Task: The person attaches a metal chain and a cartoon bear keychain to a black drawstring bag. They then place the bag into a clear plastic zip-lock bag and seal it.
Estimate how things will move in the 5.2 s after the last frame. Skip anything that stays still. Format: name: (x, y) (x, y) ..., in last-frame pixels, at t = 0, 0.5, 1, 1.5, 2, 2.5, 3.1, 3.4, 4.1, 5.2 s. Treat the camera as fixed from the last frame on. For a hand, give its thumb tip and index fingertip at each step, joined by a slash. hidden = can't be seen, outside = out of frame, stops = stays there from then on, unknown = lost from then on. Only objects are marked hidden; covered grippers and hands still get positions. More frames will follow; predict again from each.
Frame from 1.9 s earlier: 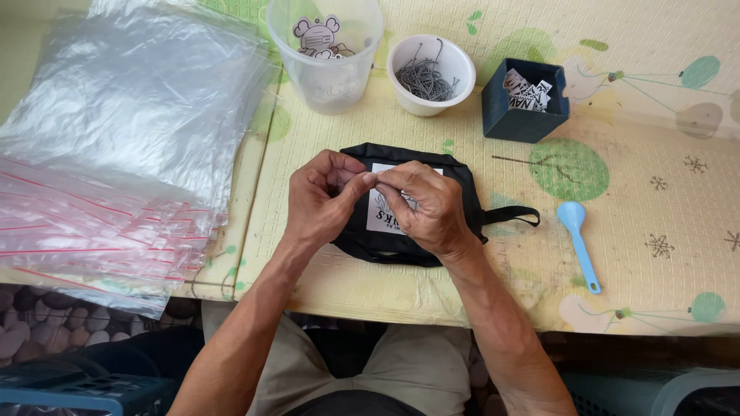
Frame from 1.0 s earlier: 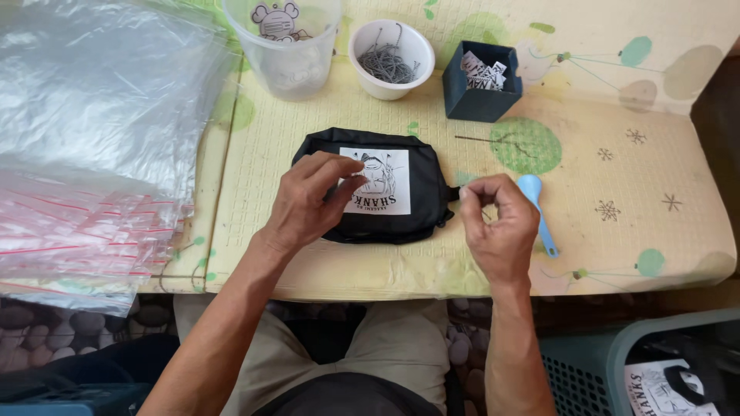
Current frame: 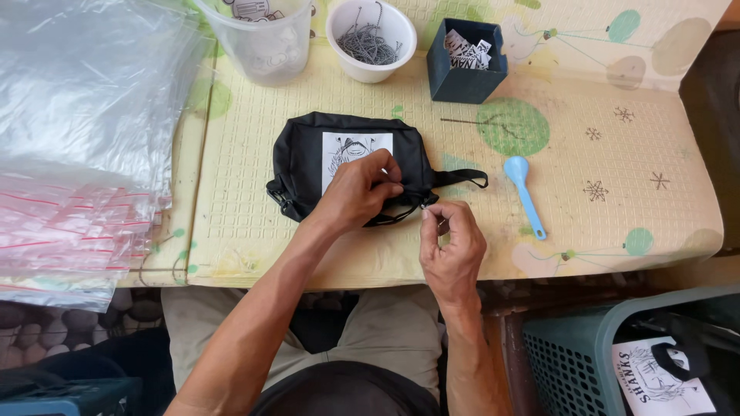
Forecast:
small metal ball chain: (425, 208) (410, 215) (417, 215) (414, 211) (417, 201) (412, 199) (407, 202) stops
left hand: (397, 188)/(397, 180) (398, 191)/(402, 187) (396, 210)/(407, 203) (403, 204)/(402, 203) (404, 191)/(405, 194) (404, 190)/(404, 196) (404, 192)/(402, 199) stops
right hand: (431, 210)/(430, 213) (416, 215)/(414, 219) (424, 214)/(422, 215) (424, 213)/(421, 214) (425, 200)/(425, 205) (419, 199)/(417, 198) (412, 202)/(416, 207) (413, 204)/(414, 207) stops

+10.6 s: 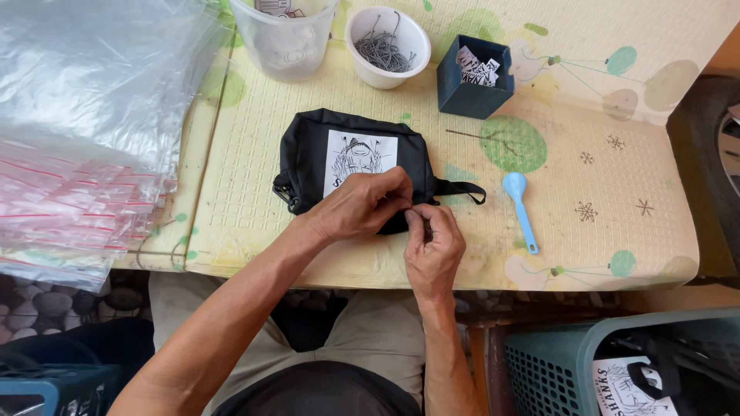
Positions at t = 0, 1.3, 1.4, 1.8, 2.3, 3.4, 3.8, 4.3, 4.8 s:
small metal ball chain: (409, 208) (409, 206) (408, 205) (405, 203) (410, 204) (397, 198) stops
cartoon bear keychain charm: (273, 6) (273, 6) (273, 6) (273, 6) (273, 6) (273, 6) (273, 6) (273, 6) outside
left hand: (407, 204)/(404, 198) (402, 200)/(400, 191) (402, 202)/(400, 193) (401, 201)/(399, 191) (405, 201)/(404, 187) (358, 65)/(360, 49) outside outside outside
right hand: (411, 208)/(412, 211) (417, 212)/(414, 203) (417, 209)/(413, 201) (409, 208)/(407, 204) (413, 207)/(409, 207) (401, 200)/(398, 204) stops

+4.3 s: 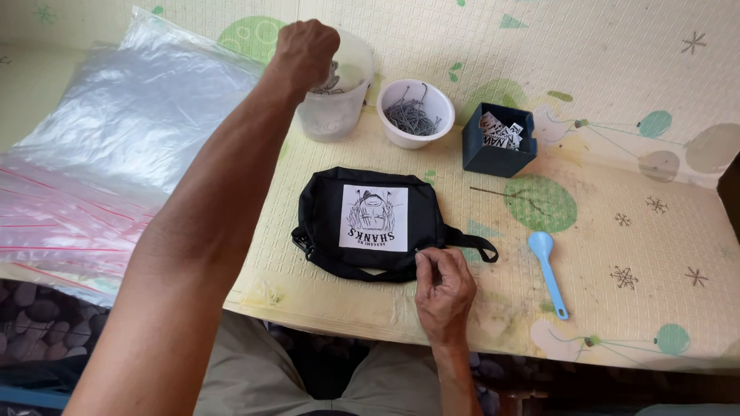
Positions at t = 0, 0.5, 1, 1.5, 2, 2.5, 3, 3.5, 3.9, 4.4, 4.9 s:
small metal ball chain: (417, 251) (419, 253) (418, 253) (418, 254) (420, 251) (422, 250) (427, 248) (425, 247) (426, 248) (429, 249) (432, 251)
cartoon bear keychain charm: (328, 77) (331, 68) (326, 76) (324, 57) (353, 80) (413, 230) (415, 240) (418, 243) (420, 248) (423, 252) (416, 263)
left hand: (309, 62)/(317, 63) (304, 58)/(309, 60) (300, 72)/(321, 66) (326, 62)/(319, 42) (353, 65)/(352, 55) (403, 228)/(411, 231) (411, 240)/(420, 240) (415, 246)/(421, 243) (415, 251)/(420, 248) (412, 249)/(426, 250) (416, 261)/(426, 256)

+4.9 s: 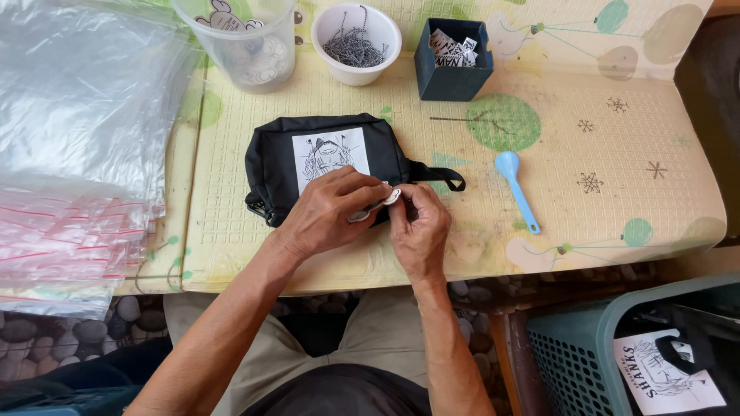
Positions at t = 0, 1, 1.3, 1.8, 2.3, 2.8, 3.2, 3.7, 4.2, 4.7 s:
small metal ball chain: (395, 191) (392, 193) (385, 197) (394, 208) (387, 204) (388, 194) (384, 195) (385, 198) stops
cartoon bear keychain charm: (377, 205) (383, 203) (379, 209) (383, 221) (381, 211) stops
left hand: (379, 204)/(388, 197) (381, 192)/(389, 165) (379, 189)/(383, 177) (374, 212)/(378, 211) (377, 206)/(373, 206) (379, 201)/(376, 198) (376, 199)/(374, 190) (374, 195)/(371, 186) (384, 204)/(378, 187) (380, 206)/(381, 193)
right hand: (394, 191)/(391, 193) (394, 194)/(391, 197) (389, 201)/(384, 201) (400, 212)/(390, 204) (403, 221)/(395, 205) (390, 198)/(388, 192) (388, 200)/(400, 177) (389, 200)/(406, 195) stops

